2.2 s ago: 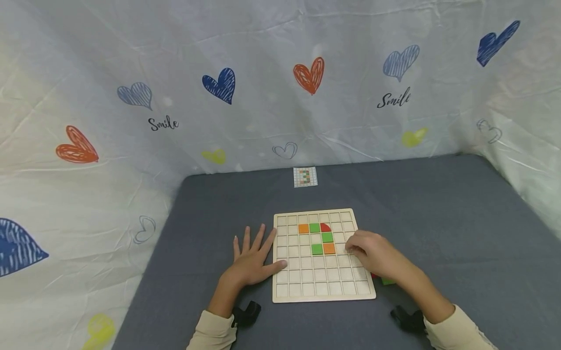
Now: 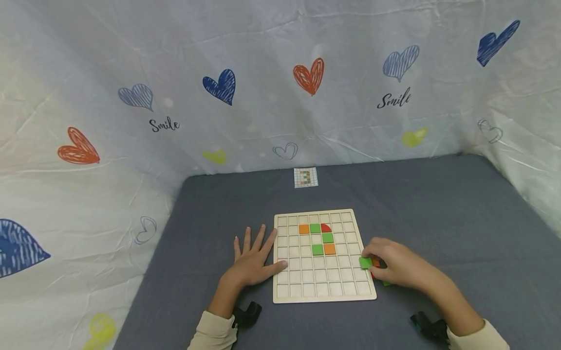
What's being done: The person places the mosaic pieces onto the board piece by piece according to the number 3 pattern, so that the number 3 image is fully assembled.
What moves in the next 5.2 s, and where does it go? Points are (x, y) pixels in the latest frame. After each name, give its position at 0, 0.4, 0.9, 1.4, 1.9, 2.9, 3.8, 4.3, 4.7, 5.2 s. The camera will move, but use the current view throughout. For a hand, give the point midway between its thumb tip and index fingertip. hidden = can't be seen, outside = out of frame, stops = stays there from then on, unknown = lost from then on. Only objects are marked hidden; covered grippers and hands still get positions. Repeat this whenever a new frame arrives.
green square mosaic tile: (366, 262) (357, 261) (342, 262) (334, 263) stops
right hand: (365, 266) (356, 264) (341, 263) (333, 265) (330, 266) (366, 254) (372, 271) stops

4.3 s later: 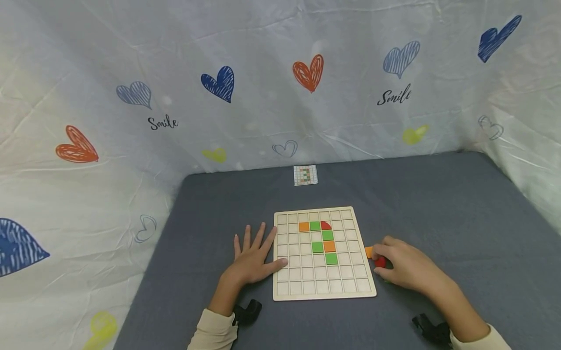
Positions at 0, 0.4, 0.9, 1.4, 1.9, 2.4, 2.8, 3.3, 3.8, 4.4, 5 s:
red quarter-circle mosaic tile: (380, 262) (381, 262) (380, 263) (371, 263) (359, 267) (347, 272) (338, 273) (334, 271) stops
right hand: (374, 269) (376, 269) (377, 268) (367, 270) (358, 271) (344, 276) (337, 278) (332, 278) stops

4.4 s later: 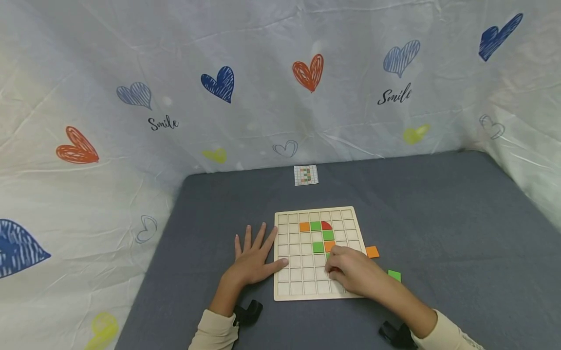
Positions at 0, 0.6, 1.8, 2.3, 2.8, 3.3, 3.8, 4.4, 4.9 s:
green square mosaic tile: (394, 276) (394, 276) (394, 276) (394, 276) (395, 277) (395, 278) (393, 278) (386, 277) (374, 274)
right hand: (327, 277) (330, 278) (327, 280) (331, 278) (358, 278) (389, 287) (392, 284) (384, 279) (372, 278)

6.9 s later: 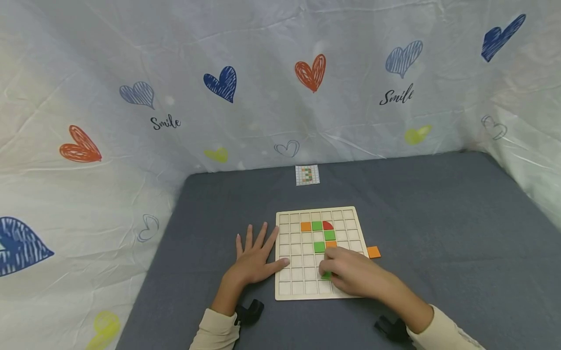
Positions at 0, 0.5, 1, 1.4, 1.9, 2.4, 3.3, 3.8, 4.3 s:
orange square mosaic tile: (373, 252) (373, 252) (373, 252) (374, 252) (374, 253) (374, 252) (348, 263) (329, 273) (320, 275)
right hand: (327, 277) (323, 278) (328, 277) (354, 262) (373, 258) (372, 256) (347, 266) (331, 275) (321, 277)

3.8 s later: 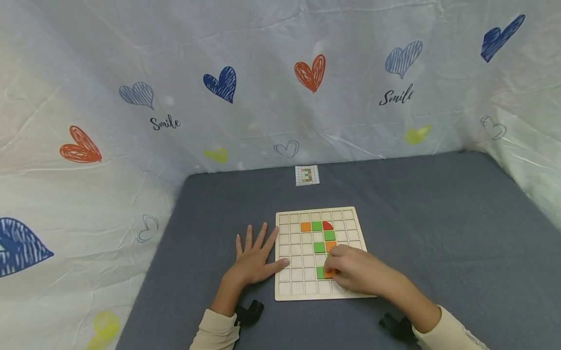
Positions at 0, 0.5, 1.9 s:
right hand: (330, 276) (321, 277) (312, 281)

